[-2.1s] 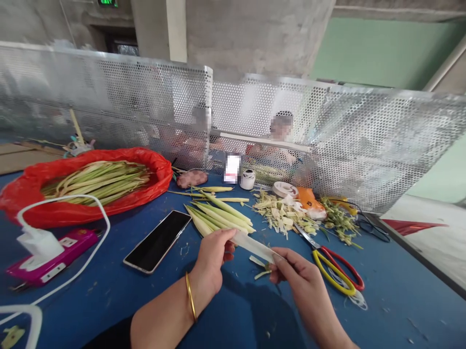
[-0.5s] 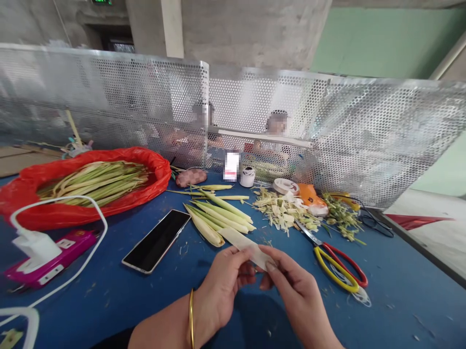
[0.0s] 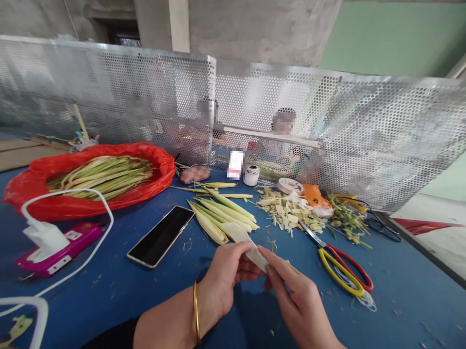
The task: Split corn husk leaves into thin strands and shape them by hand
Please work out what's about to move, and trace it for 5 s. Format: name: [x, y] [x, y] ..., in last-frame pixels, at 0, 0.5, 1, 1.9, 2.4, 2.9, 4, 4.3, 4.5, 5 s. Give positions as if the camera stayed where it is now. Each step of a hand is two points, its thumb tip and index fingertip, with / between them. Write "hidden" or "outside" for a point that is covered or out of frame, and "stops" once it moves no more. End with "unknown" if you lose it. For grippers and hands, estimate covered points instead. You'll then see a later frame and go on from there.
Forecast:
pale corn husk strip: [249, 247] [249, 250] [252, 251] [260, 241] [265, 238] [264, 236] [265, 240] [258, 258] [270, 288] [257, 269]
left hand: [253, 243]/[259, 254] [251, 240]/[256, 250] [258, 242]/[256, 248] [272, 257]/[268, 257] [274, 256]/[273, 260] [270, 256]/[265, 257] [273, 258]/[274, 263] [281, 269]/[274, 260] [278, 265]/[274, 260] [268, 262]/[266, 258]
right hand: [270, 273]/[258, 250] [270, 277]/[255, 251] [265, 272]/[257, 253] [274, 267]/[265, 272] [274, 263]/[279, 260] [275, 265]/[271, 268] [277, 258]/[284, 253] [280, 260]/[285, 252] [278, 260]/[285, 256] [280, 262]/[275, 268]

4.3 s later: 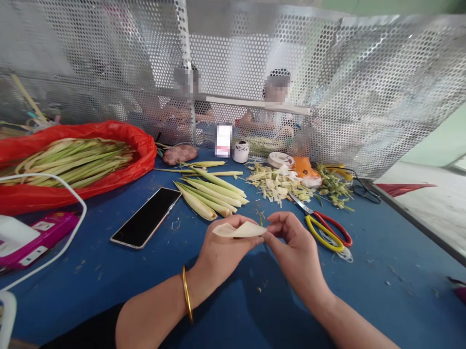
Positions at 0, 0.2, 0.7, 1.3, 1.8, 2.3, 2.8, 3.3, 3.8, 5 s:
pale corn husk strip: [244, 230] [255, 255] [242, 240] [251, 239] [257, 229] [258, 238] [246, 231] [258, 233] [261, 235] [248, 228]
left hand: [265, 237]/[259, 230] [263, 234]/[259, 231] [253, 232]/[251, 229] [259, 236]/[257, 235] [258, 233]/[256, 233] [257, 234]/[255, 230] [247, 229]/[250, 226] [255, 232]/[256, 231] [259, 233]/[257, 237] [253, 231]/[256, 233]
right hand: [265, 230]/[270, 221] [263, 230]/[270, 225] [265, 231]/[260, 238] [265, 229]/[261, 241] [266, 230]/[264, 239] [265, 232]/[265, 239] [260, 234]/[256, 239] [266, 231]/[264, 238] [266, 233]/[263, 235] [264, 232]/[258, 238]

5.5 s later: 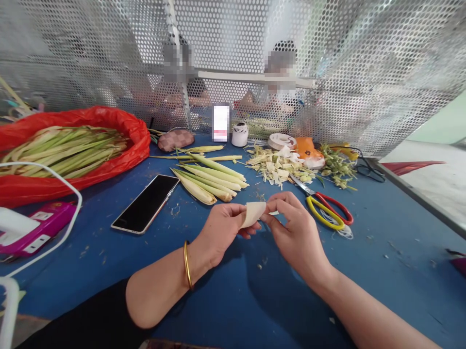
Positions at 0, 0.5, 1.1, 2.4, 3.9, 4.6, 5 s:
pale corn husk strip: [253, 213] [258, 217] [253, 217] [244, 212] [248, 211] [264, 215] [265, 215]
left hand: [260, 212]/[262, 218] [264, 219]/[264, 221] [258, 218]/[261, 220] [245, 208]/[250, 208] [252, 212]/[254, 211] [254, 213]/[254, 216] [253, 213]/[253, 218]
right hand: [266, 212]/[264, 219] [265, 215]/[270, 204] [264, 211]/[267, 204] [266, 210]/[258, 216] [264, 212]/[259, 215] [261, 212]/[265, 216] [261, 215]/[265, 217]

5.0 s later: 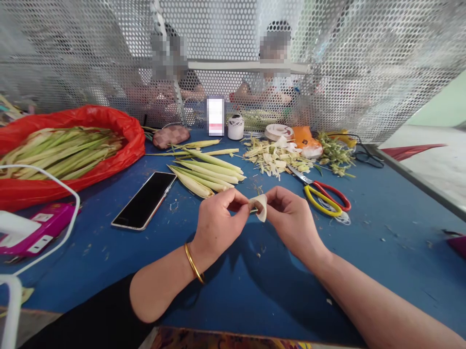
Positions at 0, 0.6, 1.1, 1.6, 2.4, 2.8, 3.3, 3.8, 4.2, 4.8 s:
pale corn husk strip: [261, 206] [240, 201] [250, 200] [254, 198] [257, 201] [260, 199] [245, 198] [246, 195] [253, 201] [249, 204]
left hand: [250, 205]/[249, 209] [246, 198]/[244, 199] [251, 202]/[246, 203] [254, 203]/[250, 201] [254, 198]/[251, 199] [252, 201]/[254, 203] [250, 200]/[247, 209] [253, 199]/[247, 207] [252, 201]/[246, 206] [256, 206]/[253, 203]
right hand: [258, 206]/[261, 208] [256, 207]/[249, 210] [258, 203]/[253, 213] [259, 203]/[260, 207] [260, 202]/[256, 206] [259, 201]/[260, 205] [257, 203]/[254, 207] [257, 203]/[256, 210] [256, 204]/[259, 208] [257, 204]/[261, 190]

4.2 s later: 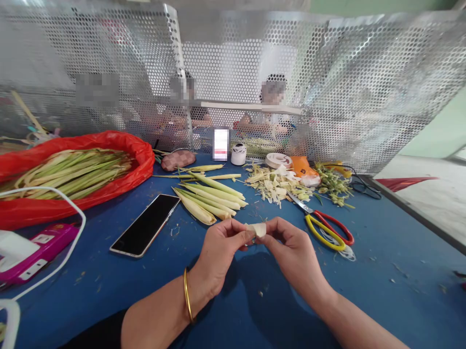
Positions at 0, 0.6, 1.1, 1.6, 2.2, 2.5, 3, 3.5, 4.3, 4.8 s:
pale corn husk strip: [257, 231] [254, 233] [247, 230] [259, 233] [261, 227] [252, 225] [253, 230] [257, 234] [250, 232] [258, 231]
left hand: [257, 232]/[251, 237] [260, 236]/[258, 233] [255, 233]/[253, 230] [259, 233]/[257, 236] [258, 231]/[256, 233] [255, 230]/[252, 239] [260, 231]/[256, 228] [260, 233]/[258, 233] [254, 231]/[252, 232] [257, 234]/[261, 232]
right hand: [260, 234]/[263, 239] [261, 234]/[265, 220] [259, 235]/[261, 235] [263, 234]/[258, 238] [264, 230]/[261, 235] [261, 234]/[258, 238] [261, 235]/[259, 243] [261, 236]/[263, 242] [260, 235]/[256, 240] [262, 233]/[262, 239]

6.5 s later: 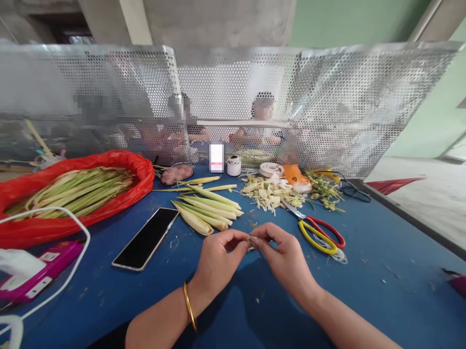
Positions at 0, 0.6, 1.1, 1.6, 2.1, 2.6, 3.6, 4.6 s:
left hand: [251, 241]/[255, 243] [248, 245]/[248, 245] [247, 251]/[248, 247] [247, 241]/[247, 243] [250, 239]/[252, 247] [250, 241]/[251, 246] [252, 240]/[249, 251] [247, 234]/[253, 249]

